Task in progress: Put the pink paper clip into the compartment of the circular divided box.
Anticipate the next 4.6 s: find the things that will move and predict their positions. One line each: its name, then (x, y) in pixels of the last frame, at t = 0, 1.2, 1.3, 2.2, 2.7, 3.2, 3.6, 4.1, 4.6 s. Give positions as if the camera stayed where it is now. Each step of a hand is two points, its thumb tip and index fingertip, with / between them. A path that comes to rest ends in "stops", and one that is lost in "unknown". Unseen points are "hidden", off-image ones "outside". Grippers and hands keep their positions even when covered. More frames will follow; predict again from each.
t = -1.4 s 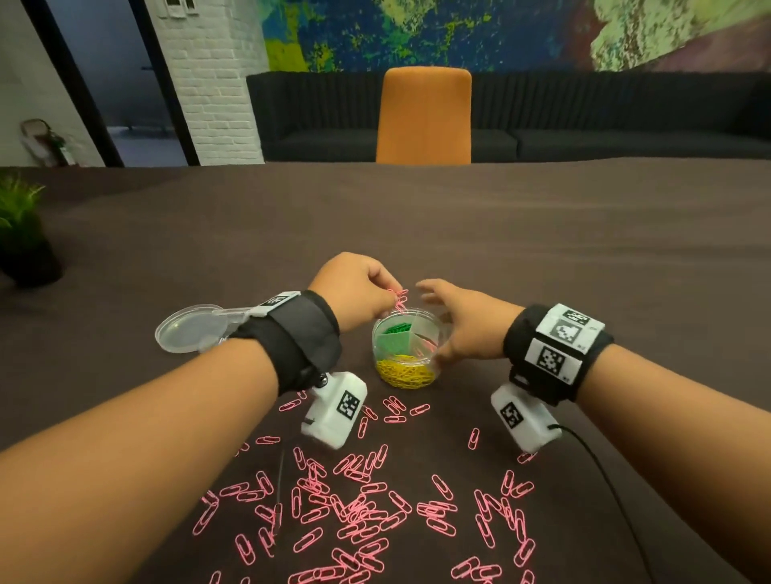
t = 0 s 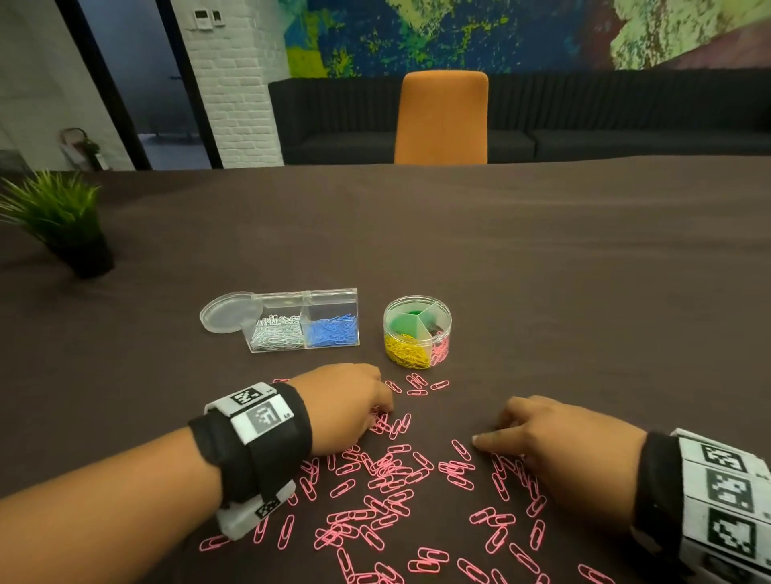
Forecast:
bunch of pink paper clips: (381, 421) (388, 331) (391, 321) hidden hidden hidden hidden hidden hidden
bunch of pink paper clips: hidden hidden hidden hidden (490, 494) (461, 420) (437, 301) hidden hidden
bunch of pink paper clips: hidden hidden hidden hidden (359, 432) (367, 439) (363, 411) (430, 291) (431, 300)
left hand: (379, 414)/(398, 405) (380, 337)/(394, 332) (385, 323)/(395, 318) (426, 313)/(421, 312) (371, 450)/(392, 409) (367, 426)/(383, 420) (365, 396)/(376, 393) (427, 300)/(424, 292) (427, 302)/(426, 303)
right hand: (516, 452)/(455, 424) (450, 295)/(448, 296) (444, 296)/(437, 299) (511, 431)/(527, 407) (498, 493)/(463, 483) (477, 414)/(469, 418) (450, 298)/(439, 303) (460, 295)/(445, 297) (446, 294)/(435, 297)

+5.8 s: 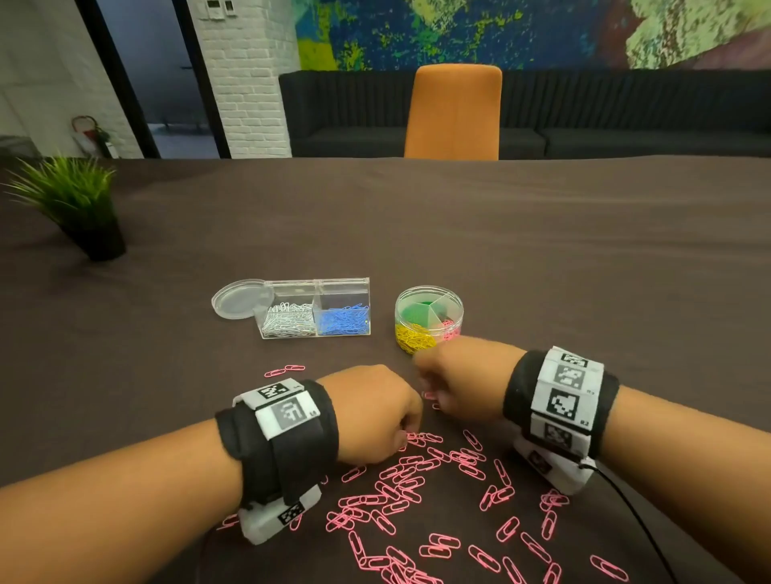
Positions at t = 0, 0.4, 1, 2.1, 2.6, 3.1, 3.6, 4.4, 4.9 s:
bunch of pink paper clips: (429, 395) (446, 305) hidden hidden hidden hidden hidden hidden hidden
bunch of pink paper clips: (412, 437) (404, 361) hidden hidden hidden hidden hidden hidden hidden
bunch of pink paper clips: hidden hidden hidden (355, 437) (355, 404) (422, 296) hidden hidden hidden
bunch of pink paper clips: hidden hidden hidden hidden hidden hidden hidden (461, 459) (458, 423)
left hand: (410, 431)/(417, 430) (402, 362)/(404, 360) (448, 296)/(445, 300) (352, 452)/(365, 422) (347, 385)/(362, 383) (408, 295)/(418, 284) (451, 291)/(456, 293) (329, 380)/(335, 370) (382, 450)/(408, 451)
right hand: (433, 393)/(428, 388) (454, 304)/(447, 303) (487, 381)/(469, 370) (412, 444)/(389, 433) (435, 381)/(424, 376) (451, 293)/(445, 298) (482, 363)/(480, 350) (462, 465)/(438, 446) (466, 426)/(465, 420)

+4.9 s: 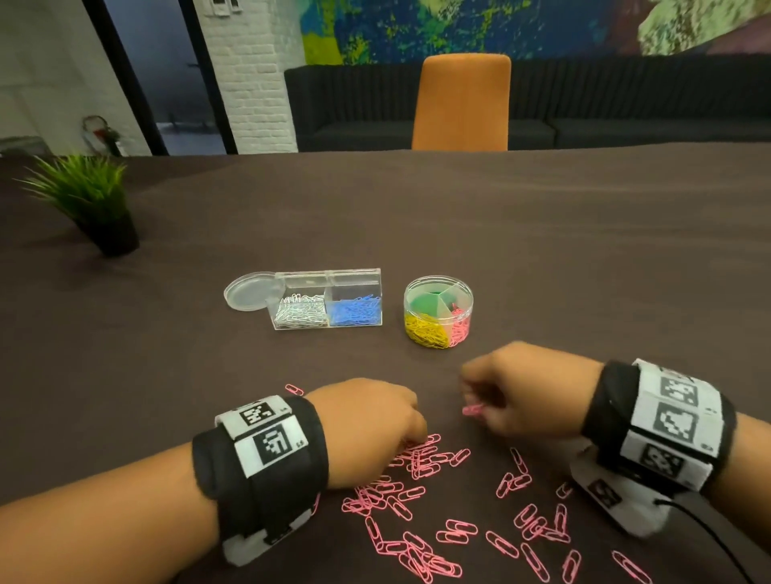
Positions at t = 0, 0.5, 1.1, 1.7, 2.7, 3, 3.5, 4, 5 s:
bunch of pink paper clips: (473, 409) (454, 291) hidden hidden hidden hidden hidden hidden hidden
bunch of pink paper clips: hidden (403, 437) (458, 277) hidden hidden hidden hidden hidden hidden
bunch of pink paper clips: hidden hidden hidden hidden (530, 522) (516, 540) (462, 315) (451, 304) hidden
bunch of pink paper clips: hidden hidden hidden hidden (333, 467) (370, 504) (364, 467) (396, 349) hidden
left hand: (397, 436)/(423, 438) (402, 424)/(421, 426) (442, 280)/(457, 273) (431, 303)/(433, 301) (358, 522)/(363, 422) (358, 501)/(389, 479) (354, 462)/(358, 465) (387, 360)/(389, 359) (433, 290)/(438, 292)
right hand: (482, 412)/(481, 406) (462, 288)/(456, 290) (521, 355)/(524, 356) (645, 507)/(625, 502) (537, 529)/(486, 452) (514, 525)/(490, 525) (471, 325)/(472, 321) (455, 293)/(445, 295) (551, 424)/(523, 385)

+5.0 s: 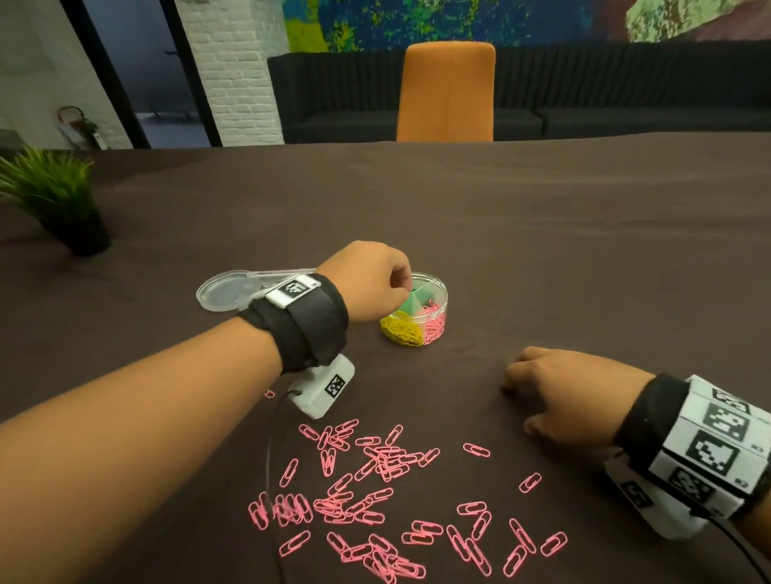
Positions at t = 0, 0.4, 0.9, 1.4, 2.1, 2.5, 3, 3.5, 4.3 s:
bunch of pink paper clips: hidden hidden (398, 468) (427, 281) hidden hidden hidden hidden hidden
bunch of pink paper clips: hidden hidden (354, 467) (352, 382) (431, 272) hidden hidden hidden hidden
bunch of pink paper clips: hidden hidden hidden hidden hidden hidden hidden (312, 507) (330, 437)
left hand: (402, 291)/(407, 292) (365, 477)/(371, 408) (341, 449)/(356, 454) (350, 385)/(351, 383) (427, 284)/(431, 278) (428, 283)/(433, 280) (297, 358)/(299, 359) (324, 575)/(334, 493) (328, 432)/(338, 432)
right hand: (518, 424)/(493, 384) (445, 447)/(423, 408) (411, 456)/(404, 463) (433, 286)/(430, 282) (460, 283)/(448, 282) (451, 293)/(436, 272) (467, 423)/(463, 405) (359, 557)/(325, 493) (434, 287)/(429, 281)

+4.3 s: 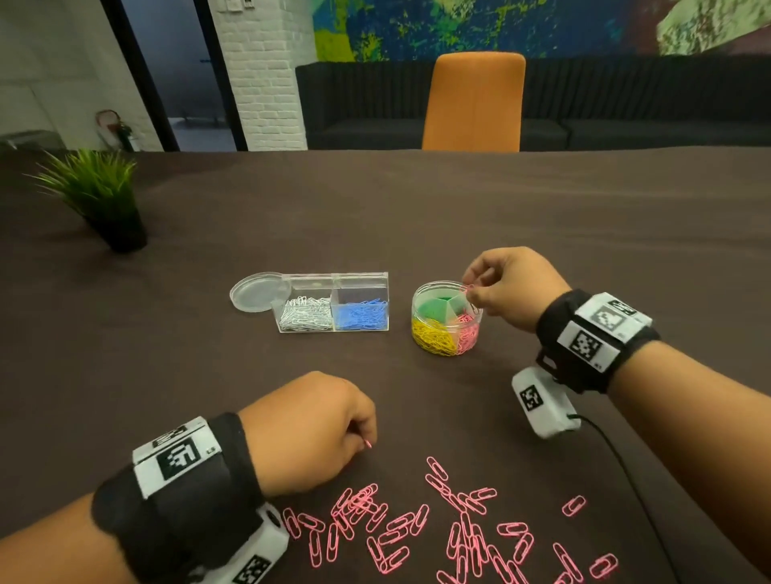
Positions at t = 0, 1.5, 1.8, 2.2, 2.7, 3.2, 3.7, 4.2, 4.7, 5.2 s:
bunch of pink paper clips: hidden hidden hidden hidden (400, 552) (408, 517) (467, 302) hidden hidden hidden
bunch of pink paper clips: hidden hidden hidden (354, 510) (364, 544) (355, 510) (360, 498) (467, 313) hidden hidden
left hand: (366, 438)/(376, 438) (444, 285)/(454, 287) (331, 393)/(343, 393) (324, 557)/(333, 441) (357, 534)/(378, 523) (334, 511)/(356, 502) (350, 481)/(374, 482) (454, 314)/(465, 313) (459, 293)/(470, 301) outside/(389, 465)
right hand: (472, 295)/(468, 290) (501, 339)/(500, 338) (483, 287)/(473, 284) (435, 498)/(430, 441) (406, 583)/(366, 542) (430, 517)/(414, 519) (475, 287)/(462, 291) (512, 326)/(491, 327) outside/(553, 483) outside/(459, 483)

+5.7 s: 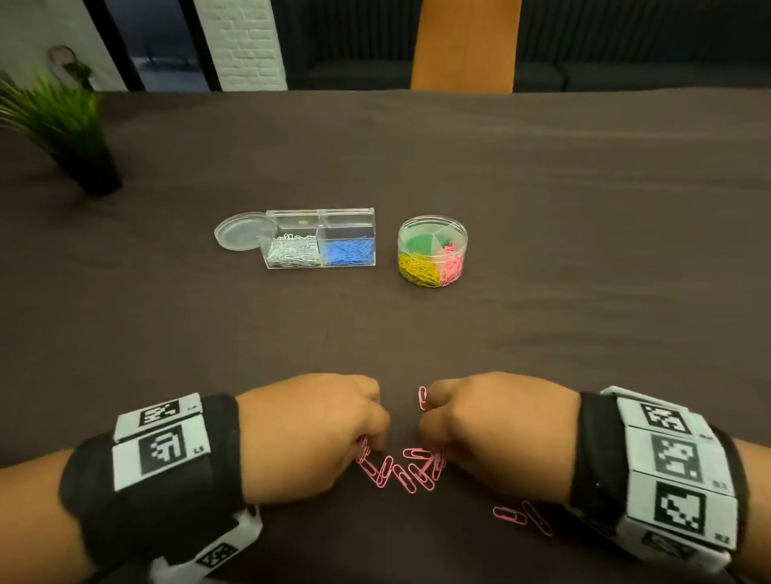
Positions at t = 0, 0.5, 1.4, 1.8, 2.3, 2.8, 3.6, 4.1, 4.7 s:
bunch of pink paper clips: (434, 461) (448, 228) hidden hidden hidden hidden hidden hidden hidden
bunch of pink paper clips: (364, 450) (365, 372) (462, 218) hidden hidden hidden hidden hidden hidden
bunch of pink paper clips: hidden (486, 466) (486, 466) (486, 466) (486, 466) (489, 467) (457, 240) hidden hidden
bunch of pink paper clips: hidden (369, 452) (369, 452) (369, 452) (369, 452) (384, 467) (381, 420) (410, 302) hidden
left hand: (371, 445)/(392, 445) (362, 373)/(370, 373) (447, 224)/(456, 222) (450, 220)/(456, 231) (441, 304)/(445, 297) (399, 476)/(449, 431) (367, 406)/(380, 414) (398, 304)/(407, 301) (451, 230)/(457, 232)
right hand: (441, 446)/(433, 451) (454, 237)/(460, 233) (489, 244)/(487, 250) (541, 335)/(540, 323) (532, 355)/(534, 340) (486, 517)/(463, 429) (463, 238)/(459, 232) (458, 222)/(450, 229) (575, 411)/(552, 373)

